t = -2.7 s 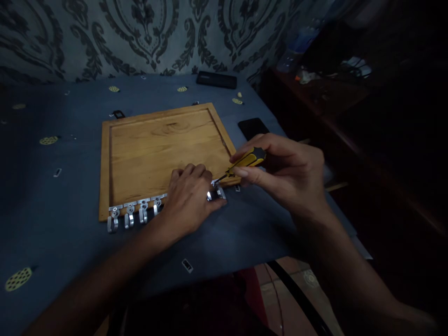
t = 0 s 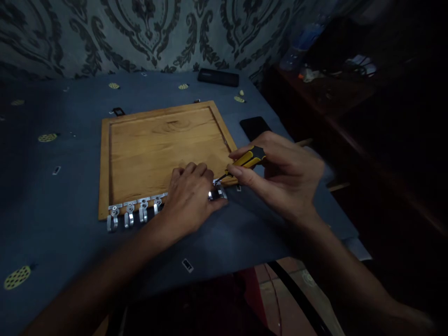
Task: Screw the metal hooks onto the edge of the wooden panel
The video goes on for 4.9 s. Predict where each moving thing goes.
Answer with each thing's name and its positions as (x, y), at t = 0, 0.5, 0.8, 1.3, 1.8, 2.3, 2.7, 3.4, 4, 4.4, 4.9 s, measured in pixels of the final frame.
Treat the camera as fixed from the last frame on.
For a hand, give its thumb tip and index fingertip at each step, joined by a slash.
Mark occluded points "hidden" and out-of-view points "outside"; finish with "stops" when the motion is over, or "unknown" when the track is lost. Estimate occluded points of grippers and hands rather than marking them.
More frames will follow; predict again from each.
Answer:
yellow and black screwdriver: (243, 161) (261, 154) (258, 155) (252, 162) (253, 162) (259, 159) (251, 161) (247, 158) (244, 158) stops
right hand: (221, 171)/(230, 169) (249, 148)/(250, 156) (245, 150)/(247, 159) (230, 165)/(237, 167) (231, 165)/(240, 167) (241, 156)/(245, 163) (229, 163)/(240, 168) (221, 162)/(241, 167) (228, 166)/(231, 156) (224, 171)/(236, 161) (222, 172)/(237, 164)

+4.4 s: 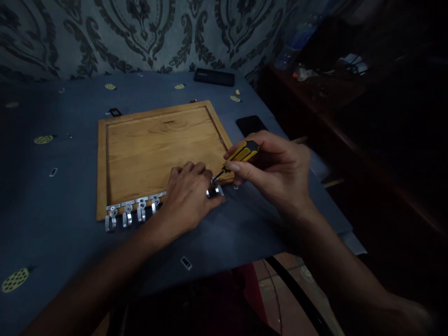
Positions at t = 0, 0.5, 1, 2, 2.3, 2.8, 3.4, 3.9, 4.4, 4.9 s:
yellow and black screwdriver: (237, 158) (237, 158) (238, 158) (276, 146) (253, 155) (243, 160) (236, 160) (236, 159) (239, 157) (276, 134)
right hand: (219, 168)/(231, 158) (217, 170)/(232, 162) (214, 170)/(240, 164) (259, 142)/(270, 144) (236, 153)/(245, 154) (221, 167)/(237, 162) (215, 168)/(232, 175) (215, 164)/(230, 168) (218, 162)/(229, 167) (254, 129)/(257, 144)

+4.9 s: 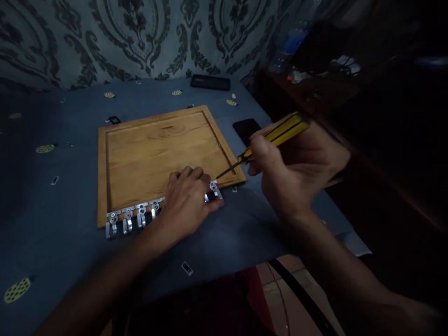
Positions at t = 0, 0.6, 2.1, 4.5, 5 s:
yellow and black screwdriver: (269, 140) (240, 159) (250, 159) hidden (243, 154)
left hand: (220, 199)/(210, 190) (220, 199)/(209, 189) (220, 200)/(210, 188) (82, 146)/(75, 141) (74, 145)/(72, 149)
right hand: (247, 135)/(252, 150) (225, 158)/(236, 170) (238, 156)/(240, 167) unknown

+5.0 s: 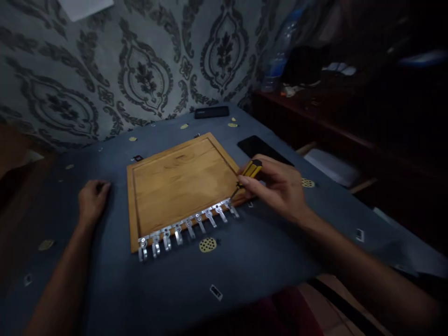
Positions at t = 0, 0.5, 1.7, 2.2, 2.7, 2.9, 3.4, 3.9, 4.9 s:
yellow and black screwdriver: (247, 175) (249, 174) (251, 173) (251, 173) (251, 173) (251, 174) (251, 174) (250, 175) (254, 182)
left hand: (110, 183)/(109, 186) (194, 194)/(192, 198) (233, 200)/(231, 206) (239, 199)/(234, 206) (233, 194)/(227, 204) (240, 212)/(229, 202) (239, 221)/(227, 206) stops
right hand: (237, 176)/(239, 180) (235, 180)/(241, 183) (239, 179)/(246, 184) (238, 178)/(247, 185) (237, 179)/(244, 183) (236, 179)/(245, 184) (235, 180)/(242, 182) (234, 180)/(239, 180) (240, 183)/(241, 190)

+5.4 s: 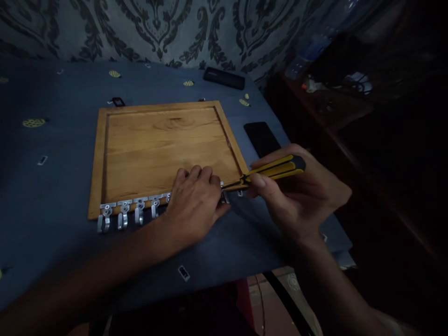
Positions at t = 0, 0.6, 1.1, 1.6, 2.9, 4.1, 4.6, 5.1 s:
yellow and black screwdriver: (269, 173) (263, 160) (272, 164) (279, 164) (267, 166) (284, 162) (278, 163) (266, 162)
right hand: (242, 174)/(248, 173) (243, 167)/(251, 147) (249, 167)/(266, 157) (259, 162)/(263, 159) (243, 172)/(253, 164) (266, 154)/(277, 162) (257, 158)/(274, 165) (254, 165)/(256, 142)

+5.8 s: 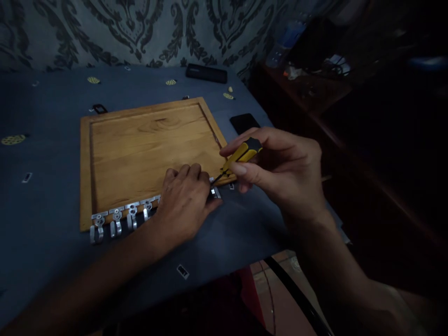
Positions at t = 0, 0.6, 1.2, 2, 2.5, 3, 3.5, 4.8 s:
yellow and black screwdriver: (239, 158) (241, 155) (256, 154) (250, 155) (243, 156) (299, 132) (253, 156) (247, 157)
right hand: (223, 168)/(233, 161) (220, 165)/(233, 158) (236, 154)/(254, 156) (227, 159)/(247, 152) (233, 163)/(227, 138) (292, 117)/(312, 130) (234, 154)/(264, 159) (226, 165)/(249, 153)

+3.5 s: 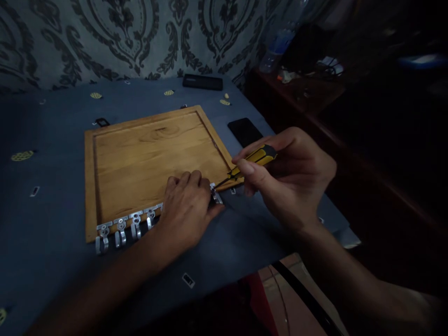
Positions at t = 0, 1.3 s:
right hand: (231, 163)/(260, 166) (224, 173)/(246, 161)

